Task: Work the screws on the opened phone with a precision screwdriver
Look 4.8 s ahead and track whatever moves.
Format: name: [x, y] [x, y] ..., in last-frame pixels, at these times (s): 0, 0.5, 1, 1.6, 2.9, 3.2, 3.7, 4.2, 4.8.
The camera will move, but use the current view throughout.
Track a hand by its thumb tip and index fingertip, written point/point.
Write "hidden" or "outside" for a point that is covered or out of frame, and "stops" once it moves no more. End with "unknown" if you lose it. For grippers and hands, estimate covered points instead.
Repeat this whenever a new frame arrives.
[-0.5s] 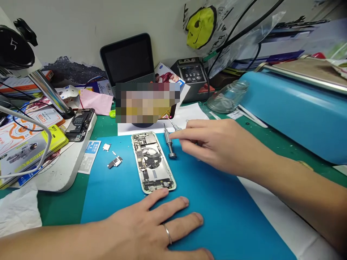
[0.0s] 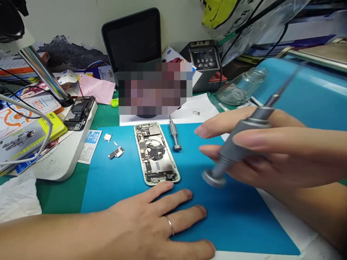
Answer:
dark gray precision screwdriver: [174, 134] [174, 134] [174, 134] [174, 138] [206, 180] [177, 187] [176, 188] [220, 130] [205, 135]
light gray thick-grip precision screwdriver: [184, 127] [185, 134] [185, 140] [188, 129] stops
left hand: outside/[213, 248] outside/[209, 248] outside/[210, 246] [189, 259]/[209, 247] [192, 255]/[206, 247] [195, 249]/[203, 247] [206, 258]/[201, 250] [157, 167]/[160, 152] [156, 162]/[160, 161]

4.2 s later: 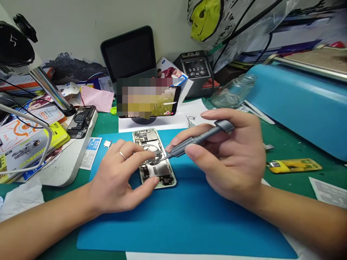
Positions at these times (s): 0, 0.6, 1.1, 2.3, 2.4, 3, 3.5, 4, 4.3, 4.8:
dark gray precision screwdriver: [196, 141] [186, 144] [186, 145] [183, 145] [183, 145] [178, 146] [182, 149] [180, 151] [180, 143] [148, 157]
left hand: [153, 172]/[155, 158] [153, 167]/[157, 166] [153, 168]/[155, 167] [154, 169]/[155, 168] [154, 169]/[155, 169] [153, 168]/[154, 169] [153, 168]/[154, 171] [158, 172]/[156, 165] [167, 197]/[160, 194] [185, 259]/[206, 241]
right hand: [181, 150]/[202, 123] [178, 152]/[191, 127] [177, 153]/[191, 129] [175, 153]/[189, 129] [174, 154]/[188, 128] [170, 156]/[188, 135] [166, 159]/[186, 141] [167, 162]/[186, 143] [168, 151]/[184, 131] [154, 155]/[159, 129]

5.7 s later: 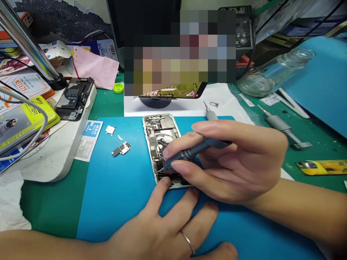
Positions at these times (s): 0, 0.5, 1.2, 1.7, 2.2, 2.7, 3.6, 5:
dark gray precision screwdriver: [191, 154] [190, 162] [193, 175] [189, 173] [186, 176] [184, 177] [184, 174] [178, 176]

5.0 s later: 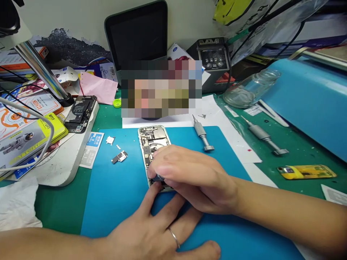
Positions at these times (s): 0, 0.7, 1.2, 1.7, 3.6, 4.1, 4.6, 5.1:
dark gray precision screwdriver: [158, 178] [159, 182] hidden hidden hidden [181, 137] [179, 140] [179, 140]
light gray thick-grip precision screwdriver: [201, 133] [201, 133] [201, 133] [201, 133] [201, 133] [201, 133] [206, 133] [214, 137]
left hand: [196, 251]/[213, 242] [196, 247]/[212, 241] [193, 246]/[212, 241] [195, 246]/[211, 240] [190, 248]/[215, 238] outside/[215, 241] outside/[215, 242] outside/[215, 243]
right hand: [172, 182]/[154, 181] [174, 195]/[154, 179] [168, 188]/[153, 187] [171, 204]/[156, 195] unknown

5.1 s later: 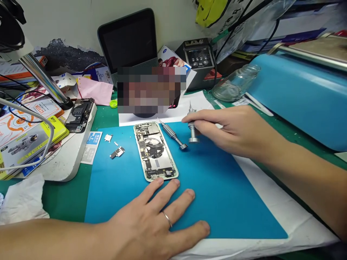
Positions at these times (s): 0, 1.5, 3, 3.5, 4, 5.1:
light gray thick-grip precision screwdriver: [192, 125] [163, 160] [163, 153] [157, 163] [159, 165] [157, 165]
right hand: [198, 120]/[184, 124] [159, 167]/[162, 143] [161, 157]/[162, 134] [160, 165]/[162, 148] [160, 170]/[157, 154] [159, 170]/[156, 154]

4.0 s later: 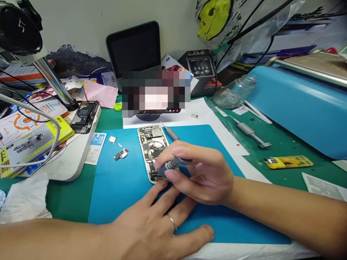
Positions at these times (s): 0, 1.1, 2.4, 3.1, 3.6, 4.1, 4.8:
light gray thick-grip precision screwdriver: [171, 165] [169, 165] [166, 172] [167, 164] [168, 168] [168, 165] [170, 162]
right hand: [166, 172]/[168, 154] [165, 172]/[167, 155] [165, 177]/[162, 166] [165, 169]/[156, 151] [167, 172]/[160, 156] [167, 170]/[162, 148] [165, 169]/[171, 148]

